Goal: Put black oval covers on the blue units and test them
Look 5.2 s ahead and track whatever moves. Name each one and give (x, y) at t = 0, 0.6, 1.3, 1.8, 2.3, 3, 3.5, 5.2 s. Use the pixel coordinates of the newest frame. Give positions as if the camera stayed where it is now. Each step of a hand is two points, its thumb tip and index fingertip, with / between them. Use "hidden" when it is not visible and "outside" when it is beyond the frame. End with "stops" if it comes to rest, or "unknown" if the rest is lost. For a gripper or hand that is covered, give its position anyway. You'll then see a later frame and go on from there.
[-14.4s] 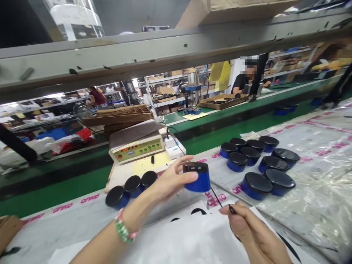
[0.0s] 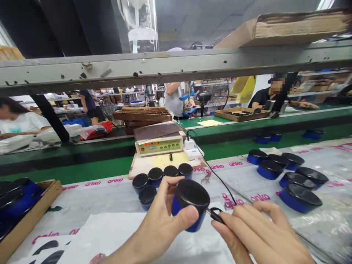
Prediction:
black test cable with plug: hidden hidden hidden (192, 154) (149, 172) (136, 174) (148, 172) hidden
blue unit with black oval top: (140, 183) (140, 183) (140, 183) (133, 184) (117, 182) (110, 188) (93, 189) hidden
blue unit with black oval top: (156, 177) (156, 177) (156, 177) (156, 177) (156, 177) (152, 177) (150, 177) (105, 182)
blue unit with black oval top: (185, 172) (185, 172) (185, 172) (178, 173) (182, 172) (185, 171) stops
blue unit with black oval top: (190, 203) (218, 229) (197, 192) (193, 195) stops
left hand: (195, 208)/(187, 185) (211, 236)/(229, 236) (204, 208)/(199, 180) (138, 194)/(140, 172) (137, 185)/(130, 172) (137, 189)/(134, 171) (107, 184)/(103, 173) (117, 182)/(102, 176)

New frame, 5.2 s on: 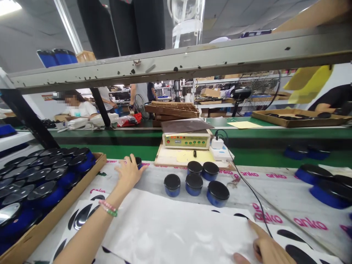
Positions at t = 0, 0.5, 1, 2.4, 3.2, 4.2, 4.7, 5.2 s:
black test cable with plug: hidden (272, 237) (286, 244) (246, 210) (252, 195) outside (267, 148) (278, 150)
blue unit with black oval top: (172, 185) (182, 175) stops
blue unit with black oval top: (218, 194) (218, 194) (224, 195) hidden (224, 189) stops
blue unit with black oval top: outside outside outside (223, 196) (256, 224) (240, 175) (246, 151) hidden
blue unit with black oval top: (296, 152) (296, 152) (296, 152) (296, 152) (296, 152) (296, 152) (273, 149) (242, 166)
left hand: (147, 165)/(135, 158) (186, 178)/(183, 164) (231, 211)/(239, 197) (232, 188)/(229, 184) (255, 242)/(270, 236) (248, 188)/(246, 171) (238, 145)/(230, 152) (213, 144)/(237, 155)

